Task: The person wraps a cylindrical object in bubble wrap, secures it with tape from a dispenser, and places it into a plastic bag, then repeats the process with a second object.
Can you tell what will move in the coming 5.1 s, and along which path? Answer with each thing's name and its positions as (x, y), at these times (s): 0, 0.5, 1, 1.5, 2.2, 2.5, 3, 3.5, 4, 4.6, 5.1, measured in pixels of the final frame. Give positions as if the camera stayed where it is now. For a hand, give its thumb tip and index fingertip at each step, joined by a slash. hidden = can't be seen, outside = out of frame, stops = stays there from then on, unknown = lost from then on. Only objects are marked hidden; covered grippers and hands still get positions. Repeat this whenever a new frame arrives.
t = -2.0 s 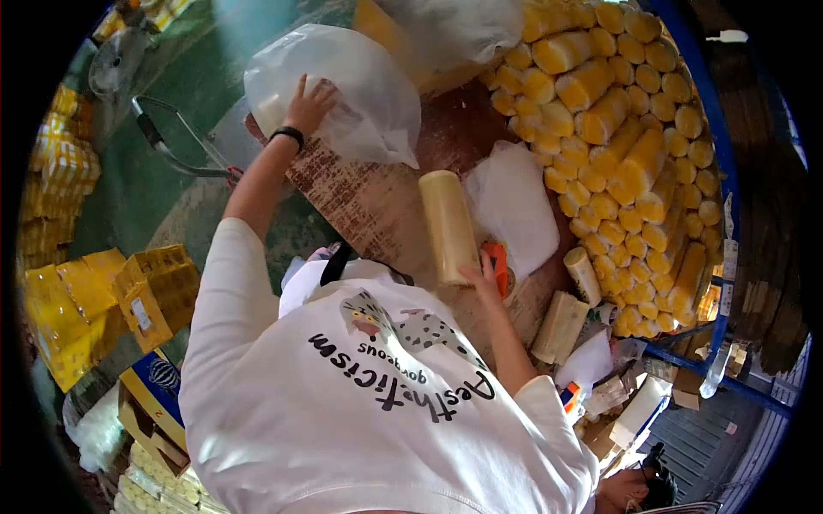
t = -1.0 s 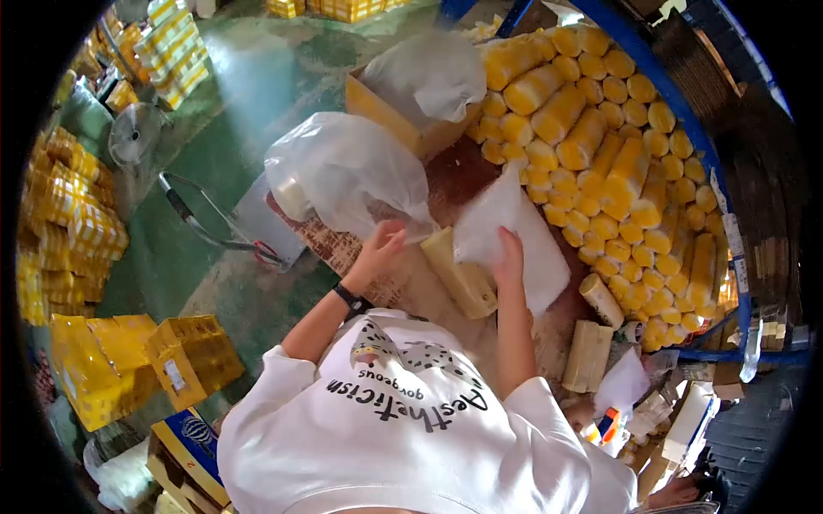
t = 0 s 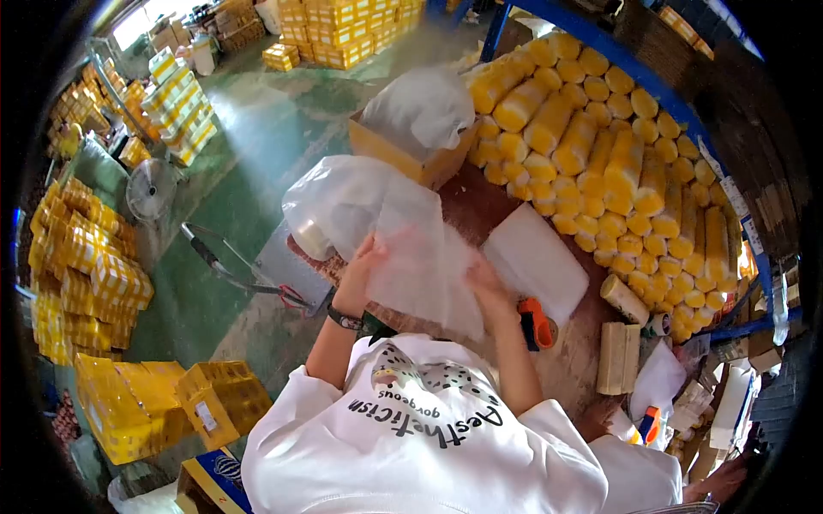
beige cylindrical film roll: (483, 294) (483, 294) (474, 294) (477, 298) (497, 333) (484, 326) (483, 321) (485, 333) (487, 340) (498, 329) (493, 325)
bubble wrap sleeve: (424, 272) (404, 258) (405, 252) (390, 233) (420, 247) (413, 245) (425, 242) (437, 254) (446, 267) (482, 216) (489, 258)
left hand: (389, 247)/(399, 226) (424, 275)/(420, 243) (390, 251)/(389, 241) (374, 238)/(374, 226) (460, 279)/(465, 264) (452, 275)/(450, 264) (449, 244)/(470, 252) (451, 270)/(452, 274) (455, 289)/(456, 290) (495, 290)/(494, 287) (499, 291)/(496, 255)
right hand: (469, 263)/(468, 248) (446, 256)/(440, 252) (459, 298)/(469, 264) (473, 298)/(480, 278) (497, 325)/(463, 338) (507, 306)/(480, 314) (502, 273)/(489, 272) (504, 297)/(501, 296) (519, 317)/(513, 317) (521, 286)/(511, 279) (541, 275)/(530, 260)

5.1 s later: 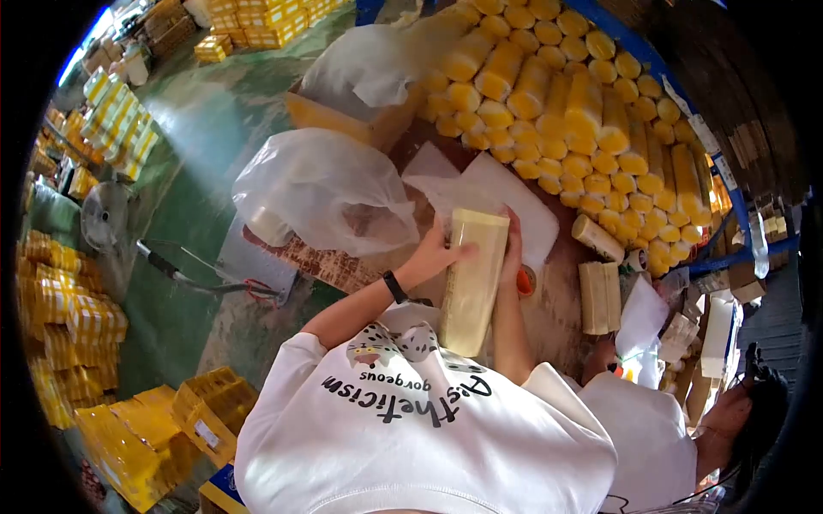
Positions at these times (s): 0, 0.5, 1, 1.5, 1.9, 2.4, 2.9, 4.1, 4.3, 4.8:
beige cylindrical film roll: (472, 283) (468, 282) (467, 301) (453, 276) (451, 272) (442, 274) (467, 284) (444, 283) stops
bubble wrap sleeve: (457, 212) (447, 208) (451, 250) (451, 269) (450, 264) (441, 264) (467, 281) (443, 276) (443, 284) (442, 286)
left hand: (473, 246)/(463, 208) (456, 232)/(450, 225) (458, 282)/(454, 283) (434, 227)/(434, 239) (427, 224)/(429, 237) (440, 231)/(453, 212) (434, 249)/(450, 239) (404, 266)/(405, 259) (404, 275)/(403, 270) (397, 276)/(398, 270)
right hand: (514, 223)/(500, 208) (504, 228)/(496, 223) (485, 292)/(472, 284) (495, 281)/(492, 276) (491, 256)/(496, 253) (460, 262)/(457, 255) (524, 289)/(521, 286) (477, 285)/(479, 277) (474, 292)/(474, 285) (474, 293)/(478, 286)

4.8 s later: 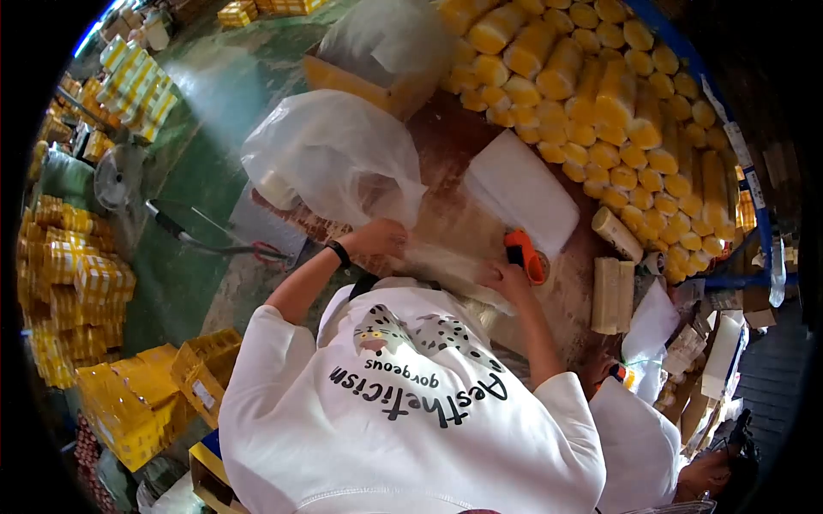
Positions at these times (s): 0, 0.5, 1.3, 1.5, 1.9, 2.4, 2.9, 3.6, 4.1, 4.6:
beige cylindrical film roll: (450, 267) (449, 264) (453, 261) (447, 252) (430, 237) (430, 242) (438, 232) stops
bubble wrap sleeve: (450, 265) (449, 264) (453, 261) (447, 252) (430, 237) (430, 242) (438, 232) stops
orange and blue tape dispenser: (525, 257) (525, 257) (525, 257) (525, 257) (525, 257) (524, 249) (509, 238) (519, 223) (534, 261) (540, 264)
yellow tape strip: hidden hidden hidden hidden hidden hidden hidden (503, 229) (523, 212) (493, 178)
left hand: (403, 249)/(405, 243) (402, 235)/(401, 229) (450, 251)/(470, 241) (455, 263)/(472, 248) (433, 257)/(452, 237) (428, 274)/(448, 259) (479, 238)/(492, 223) (505, 292)/(515, 293) (511, 216)/(510, 205) (486, 145)/(483, 145)
right hand: (483, 275)/(488, 268) (496, 266)/(498, 266) (464, 312)/(463, 309) (403, 295)/(400, 298) (482, 271)/(492, 262) (519, 266)/(532, 259) (517, 270)/(521, 251) (526, 234)/(531, 243) (538, 246)/(558, 234) (496, 248)/(499, 228)

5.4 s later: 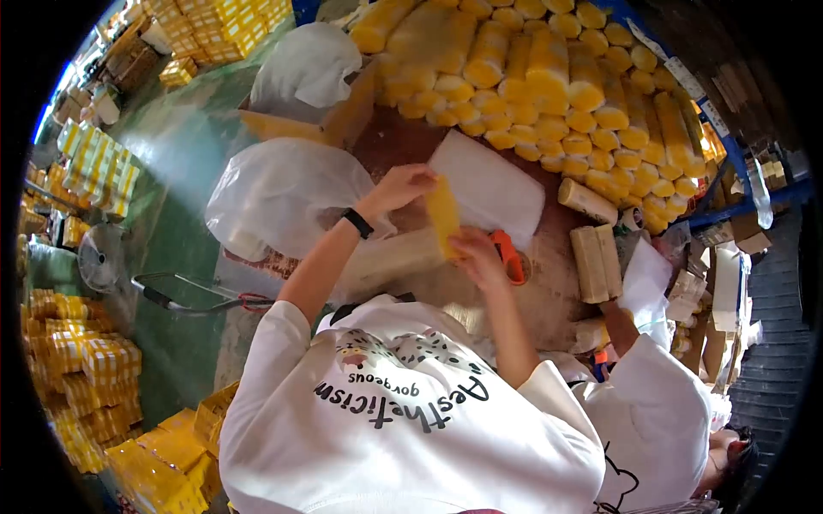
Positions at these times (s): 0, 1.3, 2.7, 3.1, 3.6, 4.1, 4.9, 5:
beige cylindrical film roll: (401, 257) (390, 262) (386, 264) (372, 266) (376, 262) (382, 263) stops
bubble wrap sleeve: (401, 257) (390, 262) (386, 264) (372, 266) (376, 262) (382, 263) stops
yellow tape strip: (442, 216) (431, 197) (445, 222) (427, 214) (431, 232) (435, 257) stops
left hand: (434, 188)/(434, 181) (375, 273)/(381, 264) (420, 279)/(429, 260) (421, 247)/(409, 237) (416, 238)/(413, 229) (414, 239)/(411, 230) (418, 242)/(421, 227) (419, 243)/(423, 231)
right hand: (456, 242)/(451, 233) (440, 240)/(432, 214) (457, 219)/(456, 217) (440, 204)/(440, 209) (442, 223)/(439, 225) (444, 260)/(444, 261) (442, 268)/(435, 269) (443, 268)/(437, 268)

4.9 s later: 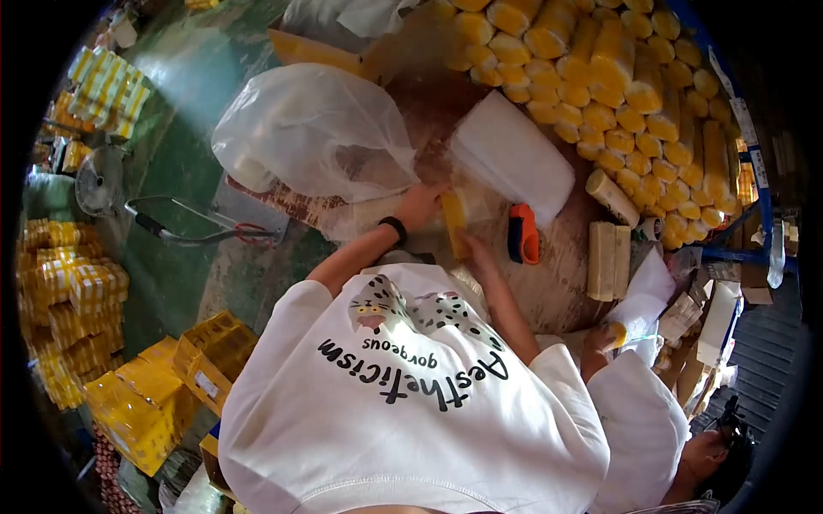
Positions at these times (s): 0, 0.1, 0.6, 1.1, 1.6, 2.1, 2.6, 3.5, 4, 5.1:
beige cylindrical film roll: (405, 216) (406, 216) (408, 218) (408, 218) (409, 218) (409, 218) (396, 205) (386, 202) (401, 200) (398, 198)
bubble wrap sleeve: (405, 216) (406, 216) (408, 218) (408, 218) (409, 218) (409, 218) (396, 205) (386, 202) (401, 200) (398, 198)
orange and blue tape dispenser: (522, 234) (522, 234) (522, 234) (522, 234) (522, 234) (522, 234) (522, 234) (522, 234) (523, 228) (415, 261)
yellow tape strip: (455, 224) (455, 224) (454, 226) (451, 225) (450, 224) (452, 222) (445, 199) (433, 190) (444, 192) (446, 187)
left hand: (442, 200)/(448, 184) (444, 201)/(450, 189) (446, 200)/(453, 194) (446, 199)/(452, 184) (450, 201)/(455, 183) (439, 220)/(451, 198) (423, 216)/(440, 177) (393, 210)/(401, 186) (362, 227)/(363, 209) (360, 281)/(356, 269)
right hand: (462, 232)/(453, 231) (462, 231)/(455, 230) (460, 234)/(451, 234) (456, 237)/(451, 242) (456, 235)/(449, 243) (451, 235)/(444, 236) (449, 205)/(447, 209) (445, 203)/(436, 167) (506, 245)/(526, 243) (439, 271)/(433, 264)

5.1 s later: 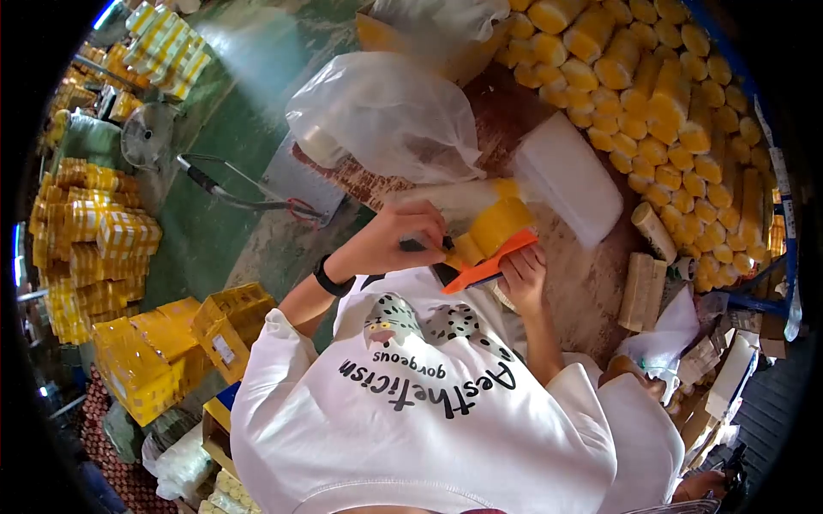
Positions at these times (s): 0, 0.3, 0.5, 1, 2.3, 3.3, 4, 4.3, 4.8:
orange and blue tape dispenser: (492, 248) (489, 233) (492, 226) (488, 230) (477, 259) (595, 266) (559, 266) (523, 245) (515, 245)
left hand: (438, 258)/(436, 246) (436, 238)/(436, 227) (435, 238)/(440, 224) (440, 255)/(445, 235) (449, 234)/(452, 231) (572, 221)/(586, 216) (554, 154)/(557, 142) (531, 153)/(529, 149) (505, 164)/(510, 161)
right hand: (503, 267)/(499, 259) (505, 251)/(499, 243) (509, 244)/(502, 236) (506, 243)/(500, 238) (488, 289)/(493, 268) (568, 293)/(588, 289) (555, 292)/(556, 276) (518, 261)/(513, 266) (515, 256)/(509, 262)

